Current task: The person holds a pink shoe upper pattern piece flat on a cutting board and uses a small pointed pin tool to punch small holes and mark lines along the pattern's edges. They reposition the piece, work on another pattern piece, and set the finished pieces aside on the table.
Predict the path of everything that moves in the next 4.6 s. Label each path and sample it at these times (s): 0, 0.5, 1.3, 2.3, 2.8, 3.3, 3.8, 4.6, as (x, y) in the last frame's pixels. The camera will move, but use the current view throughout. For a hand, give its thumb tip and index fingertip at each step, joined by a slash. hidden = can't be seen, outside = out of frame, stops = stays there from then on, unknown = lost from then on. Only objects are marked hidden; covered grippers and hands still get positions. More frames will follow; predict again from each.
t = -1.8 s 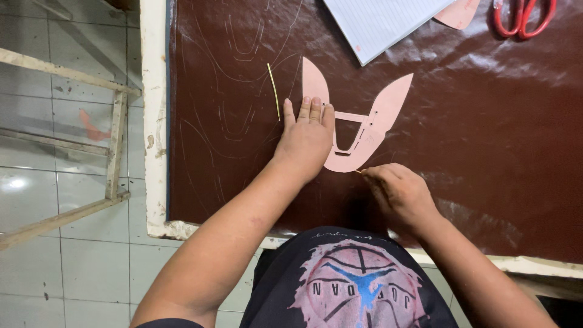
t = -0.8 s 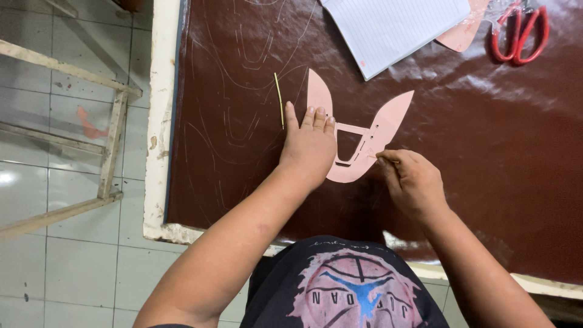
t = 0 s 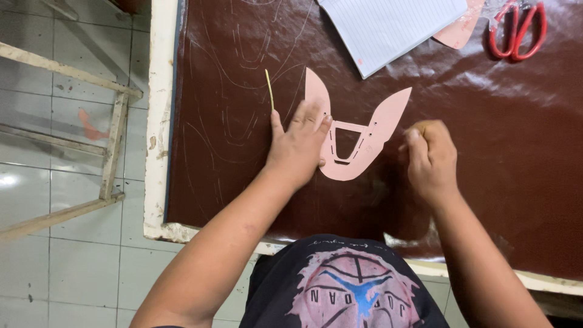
thin pointed marking tool: hidden hidden (407, 143) (393, 133) (393, 133) (387, 150) (362, 160) (340, 163)
left hand: (321, 160)/(327, 117) (322, 165)/(318, 107) stops
right hand: (409, 133)/(406, 134) (392, 132)/(416, 93) (397, 136)/(391, 143) (386, 145)/(399, 120) (385, 145)/(399, 119) (387, 151)/(383, 147) (361, 163)/(363, 160) (341, 173)/(341, 168)

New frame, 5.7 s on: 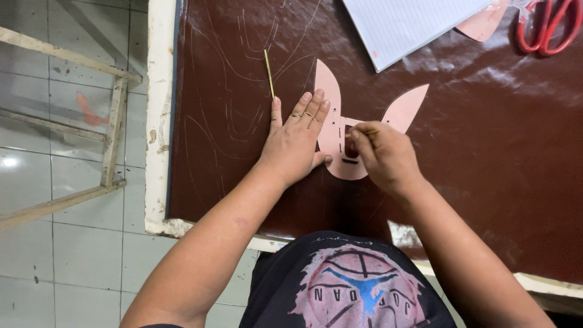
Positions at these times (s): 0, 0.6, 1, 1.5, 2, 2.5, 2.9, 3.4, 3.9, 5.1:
thin pointed marking tool: (363, 133) (349, 130) (410, 136) (386, 134) (411, 127) (429, 109) (390, 108) (342, 110) (357, 122) (323, 138)
left hand: (330, 161)/(326, 101) (329, 160)/(326, 101) (331, 160)/(325, 101) (330, 160)/(325, 101) (330, 160)/(326, 101) (329, 159)/(325, 101) (329, 160)/(325, 101) (329, 159)/(325, 100) (330, 160)/(326, 100) (320, 125)/(328, 98)
right hand: (353, 136)/(353, 132) (356, 134)/(355, 129) (404, 133)/(401, 131) (391, 137)/(393, 135) (403, 125)/(403, 123) (425, 120)/(418, 111) (402, 109)/(392, 108) (343, 112)/(342, 108) (346, 124)/(344, 120) (328, 151)/(326, 142)

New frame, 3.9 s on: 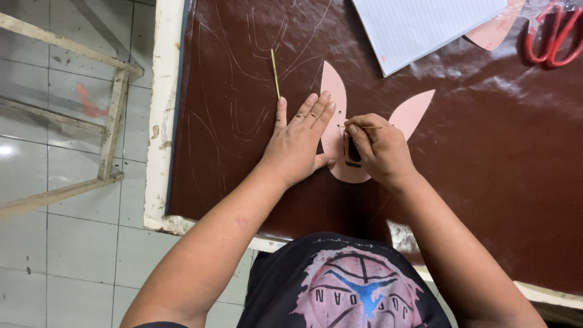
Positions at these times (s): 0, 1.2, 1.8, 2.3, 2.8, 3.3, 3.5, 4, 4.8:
pink U-shaped shoe pattern: (363, 130) (363, 130) (363, 130) (363, 130) (363, 130) (363, 130) (363, 130) (363, 130) (372, 153)
thin pointed marking tool: (363, 127) (327, 142) (334, 154) (356, 146) (363, 128) (357, 125) (344, 133) (346, 97) (440, 143)
left hand: (333, 163)/(332, 103) (324, 128)/(334, 101) (325, 123)/(334, 98) (338, 188)/(337, 177) (341, 181)/(341, 161) (341, 177)/(338, 166) (338, 177)/(337, 166) (342, 177)/(340, 162) (344, 197)/(343, 175)
right hand: (351, 128)/(349, 124) (332, 155)/(330, 146) (341, 154)/(338, 148) (351, 148)/(344, 146) (355, 128)/(349, 117) (349, 128)/(346, 122) (338, 138)/(338, 131) (345, 99)/(343, 96) (427, 144)/(432, 138)

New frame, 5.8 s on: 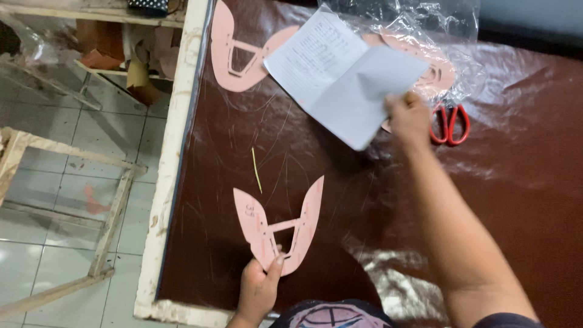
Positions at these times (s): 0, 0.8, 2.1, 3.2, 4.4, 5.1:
pink U-shaped shoe pattern: (282, 228) (314, 162) (335, 145) stops
open lined notebook: (344, 77) (416, 74) stops
clear plastic bag of pink pattern pieces: (424, 55) (403, 69) (419, 95) stops
red-handled scissors: (449, 121) (464, 116) (458, 118) stops
left hand: (281, 258)/(281, 250) (303, 195)/(305, 189) (308, 157)/(300, 121) (310, 164)/(302, 124) (305, 155)/(301, 128) (305, 156)/(301, 128)
right hand: (392, 97)/(393, 97) (407, 110)/(408, 100) (368, 142)/(380, 119) stops

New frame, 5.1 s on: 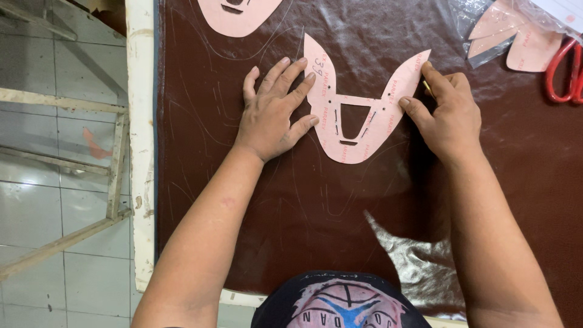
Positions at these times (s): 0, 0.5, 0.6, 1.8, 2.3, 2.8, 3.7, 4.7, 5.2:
thin pointed marking tool: (427, 88) (426, 87) (426, 88) (424, 85) (318, 58) (310, 85) (306, 25) (354, 93) (346, 105)
left hand: (318, 120)/(314, 79) (321, 125)/(314, 78) (323, 130)/(313, 78) (325, 109)/(317, 91) (343, 106)/(318, 86) (349, 108)/(329, 84) (342, 102)/(330, 65) (324, 116)/(319, 106) (323, 116)/(319, 109)
right hand: (403, 103)/(426, 65) (402, 103)/(426, 66) (402, 103)/(426, 66) (405, 100)/(426, 68) (329, 56)/(329, 50) (313, 89)/(311, 85) (313, 21)/(315, 24) (357, 95)/(360, 88) (355, 111)/(356, 105)

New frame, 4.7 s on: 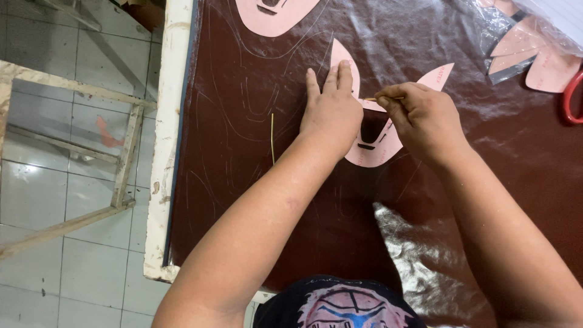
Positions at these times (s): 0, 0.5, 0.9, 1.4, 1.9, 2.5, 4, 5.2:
thin pointed marking tool: (378, 99) (369, 111) (373, 145) (410, 112) (418, 106) (459, 59) (345, 157) hidden
left hand: (345, 120)/(340, 111) (344, 120)/(340, 113) (347, 118)/(339, 115) (347, 113)/(357, 84) (346, 121)/(389, 101) (346, 120)/(391, 101) (343, 133)/(350, 91) (342, 111)/(346, 93)
right hand: (381, 102)/(384, 96) (377, 116)/(379, 111) (381, 147)/(381, 142) (406, 112)/(411, 108) (418, 108)/(420, 103) (462, 59)/(464, 61) (357, 172)/(354, 161) (352, 149)/(350, 142)

